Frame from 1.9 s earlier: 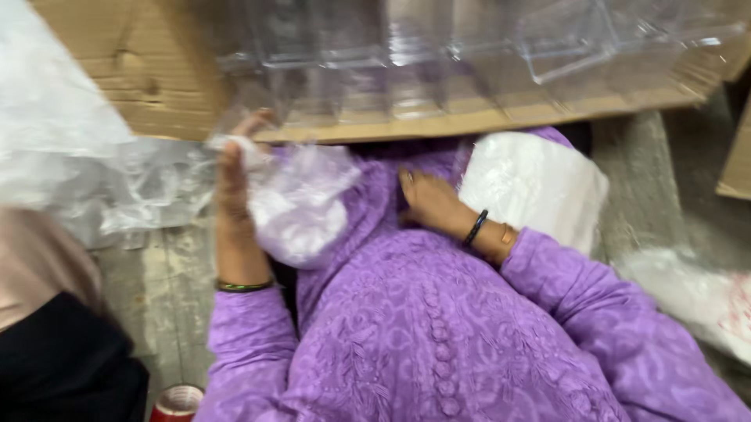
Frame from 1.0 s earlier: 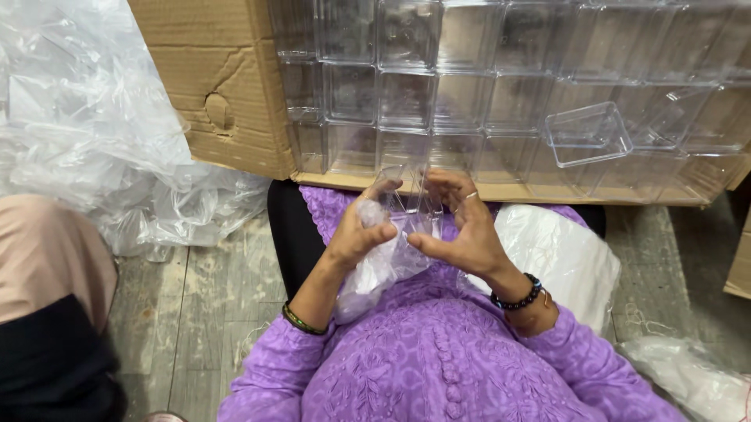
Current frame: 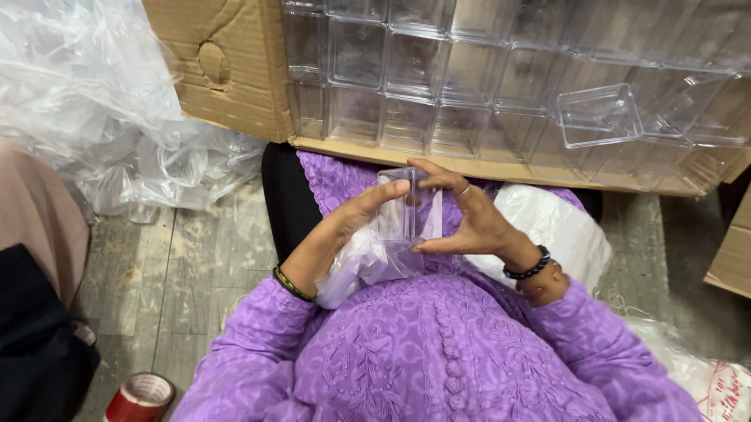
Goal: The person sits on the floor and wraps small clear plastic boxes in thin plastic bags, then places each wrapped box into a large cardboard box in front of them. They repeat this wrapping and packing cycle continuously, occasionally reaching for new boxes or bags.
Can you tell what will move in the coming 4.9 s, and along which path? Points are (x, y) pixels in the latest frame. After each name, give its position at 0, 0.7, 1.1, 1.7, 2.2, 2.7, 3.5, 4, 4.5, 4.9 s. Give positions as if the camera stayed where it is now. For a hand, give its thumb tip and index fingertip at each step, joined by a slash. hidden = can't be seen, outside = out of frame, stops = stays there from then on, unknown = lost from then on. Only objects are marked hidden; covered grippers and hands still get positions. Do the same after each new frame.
crumpled thin plastic bag: (366, 260) (371, 227) (381, 215) (319, 261) (403, 192) (389, 197) (316, 167) (334, 194) (301, 217) (222, 170)
thin translucent plastic bag: hidden hidden hidden (402, 238) (452, 142) (428, 158) (379, 86) (342, 104) (351, 195) (251, 162)
small clear plastic box: (408, 206) (459, 139) (439, 129) stops
left hand: (401, 185)/(414, 201) (354, 145)/(406, 155) (402, 167)/(405, 135) (350, 199)/(355, 210) (422, 121)/(424, 113) (414, 146)/(427, 146) (318, 92)/(321, 85) (292, 117)/(314, 130) (295, 174)/(324, 163) (178, 96)/(191, 102)
right hand: (419, 250)/(422, 185) (432, 166)/(441, 124) (417, 188)/(412, 180) (454, 206)/(455, 207) (483, 142)/(473, 151) (467, 139)/(458, 129) (378, 112)/(379, 100) (366, 111)/(366, 99) (321, 110)/(317, 120) (317, 96)/(317, 94)

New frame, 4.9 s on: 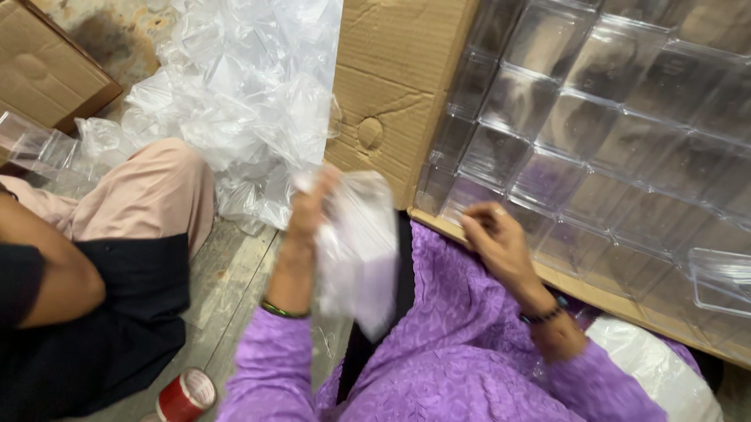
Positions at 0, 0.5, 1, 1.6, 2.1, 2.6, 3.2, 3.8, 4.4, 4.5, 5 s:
crumpled thin plastic bag: (340, 252) (283, 104) (449, 243) (658, 299) (530, 294) (498, 309) (750, 208) outside (420, 289) (436, 296) (454, 306)
small clear plastic box: hidden hidden (732, 210) (732, 210) outside (543, 266) (585, 274) (585, 274) (546, 259) (570, 269) (685, 327)
small clear plastic box: hidden hidden hidden hidden hidden hidden outside outside (519, 250) (546, 260) (590, 282)
left hand: (330, 176)/(337, 183) (296, 26)/(287, 37) (441, 170)/(447, 174) (671, 234)/(662, 250) (517, 230)/(522, 253) (516, 251)/(494, 260) outside outside (453, 241)/(441, 220) (480, 249)/(469, 228) (502, 261)/(495, 238)
right hand: (467, 221)/(465, 216) (533, 257)/(531, 256) (658, 244)/(669, 231) outside outside (567, 279)/(576, 245) outside outside (537, 276)/(585, 241) (563, 285)/(610, 252) (637, 290)/(692, 253)

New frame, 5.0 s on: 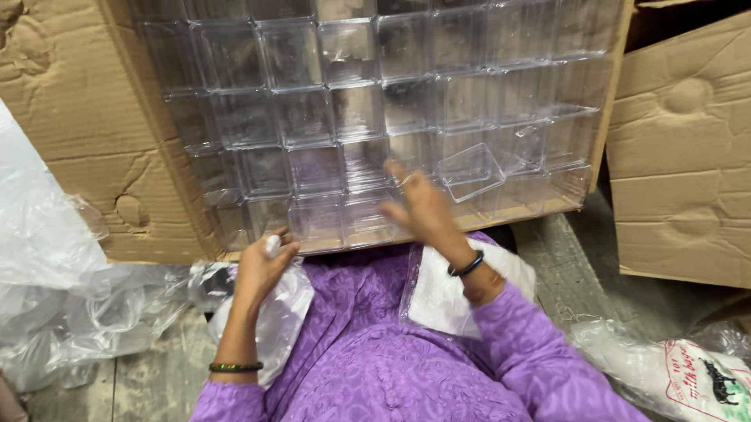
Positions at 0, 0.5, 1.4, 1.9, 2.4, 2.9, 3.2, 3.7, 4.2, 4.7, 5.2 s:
crumpled thin plastic bag: (279, 311) (274, 322) (280, 319) (306, 326) (341, 354) (343, 359) (343, 357) (335, 357) (329, 359) (332, 362) (336, 355)
small clear plastic box: (464, 100) (467, 99) (390, 164) (411, 157) stops
clear rectangular plastic lid: (471, 172) (471, 172) (471, 172) (473, 165) (377, 293) (389, 271) (395, 270) (392, 270) (386, 273) (383, 276) (381, 276)
small clear plastic box: hidden hidden hidden hidden (351, 283) (353, 278) (362, 281) stops
left hand: (296, 247)/(284, 231) (297, 254)/(294, 238) (281, 245)/(279, 251) (322, 255)/(316, 242) (338, 283)/(380, 261) (354, 303)/(370, 255) (364, 313)/(363, 246) (384, 326)/(363, 248) (384, 318)/(358, 241) (349, 261)/(375, 265) (377, 301)/(356, 242)
right hand: (383, 209)/(390, 162) (443, 134)/(456, 70) (385, 166)/(405, 139) (429, 171)/(439, 172) (399, 333)/(380, 318) (391, 315)/(392, 245) (389, 312)/(394, 241) (387, 316)/(393, 246) (385, 318)/(388, 248) (393, 327)/(374, 261) (384, 311)/(375, 250)

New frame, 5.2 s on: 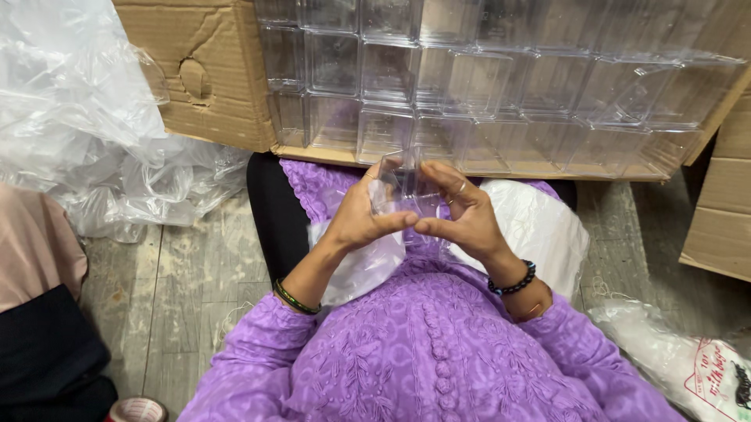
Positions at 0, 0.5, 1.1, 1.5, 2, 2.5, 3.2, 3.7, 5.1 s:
crumpled thin plastic bag: (364, 260) (350, 263) (326, 175) (340, 184) (373, 191) (388, 196) (446, 121) (451, 229) (418, 219)
clear rectangular plastic lid: (422, 197) (402, 184) (411, 72) (447, 52) stops
small clear plastic box: (405, 195) (389, 180) (408, 74) (447, 55) stops
small clear plastic box: hidden hidden (598, 96) (598, 96) (607, 94) (581, 97) (559, 112) (453, 157) (441, 169)
left hand: (414, 219)/(404, 160) (390, 186)/(389, 164) (374, 112)/(370, 93) (363, 106)/(364, 97) (412, 126)/(413, 121) (438, 137)/(436, 129) (535, 95)/(527, 89) (443, 148)/(450, 125) (443, 225)/(438, 134)
right hand: (419, 230)/(423, 170) (401, 220)/(405, 169) (414, 119)/(404, 77) (567, 99)/(621, 93) (594, 96)/(619, 97) (602, 111)/(607, 106) (640, 143)/(651, 130) (461, 185)/(501, 140) (450, 214)/(483, 150)

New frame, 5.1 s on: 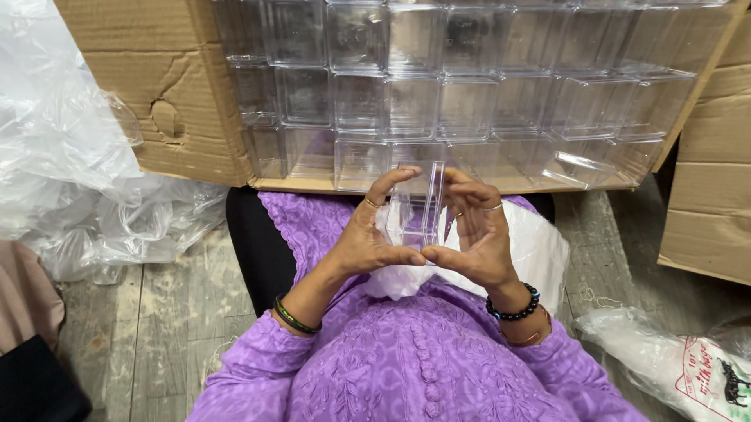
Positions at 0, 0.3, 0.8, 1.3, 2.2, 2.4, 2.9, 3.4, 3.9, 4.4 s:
crumpled thin plastic bag: (397, 260) (388, 268) (388, 267) (340, 233) (332, 187) (327, 185) (316, 195) (310, 201) (274, 209) (484, 118)
small clear plastic box: (417, 205) (398, 211) (398, 204) (501, 110) stops
small clear plastic box: hidden hidden hidden hidden (582, 99) (582, 99) (575, 103) (561, 104) (573, 112) (583, 119)
left hand: (421, 264)/(411, 174) (386, 192)/(399, 168) (412, 236)/(390, 163) (333, 169)/(337, 160) (357, 121)/(349, 109) (344, 119)/(339, 108) (323, 130)/(319, 123) (308, 137)/(307, 128) (252, 144)/(259, 143) (569, 144)/(570, 142)
right hand: (428, 254)/(454, 189) (411, 267)/(418, 193) (412, 246)/(419, 181) (468, 119)/(528, 76) (462, 116)/(515, 86) (496, 110)/(544, 82) (542, 112)/(584, 75) (521, 101)/(577, 64) (595, 218)/(629, 224) (551, 250)/(584, 236)

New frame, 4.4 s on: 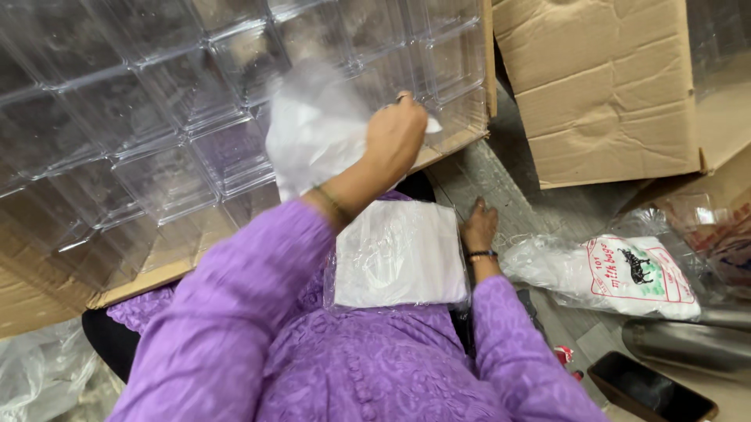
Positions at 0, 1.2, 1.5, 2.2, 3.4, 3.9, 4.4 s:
crumpled thin plastic bag: (319, 131) (237, 357) (230, 366) (260, 353) (226, 333) (182, 279) (206, 304)
small clear plastic box: (405, 100) (195, 301) (188, 312) (226, 301) hidden hidden hidden
small clear plastic box: hidden hidden hidden (115, 127) (124, 120) (136, 219) (173, 227)
left hand: (408, 124)/(410, 122) (193, 338)/(173, 247) (202, 343)/(171, 250) (196, 285)/(246, 258) (172, 284)/(189, 276) (116, 220)/(136, 171) (142, 210)/(189, 192)
right hand: (456, 215)/(478, 190) (244, 320)/(227, 241) (240, 336)/(217, 257) (267, 334)/(224, 280) (166, 146)/(106, 101) (200, 250)/(145, 188) (216, 257)/(152, 200)

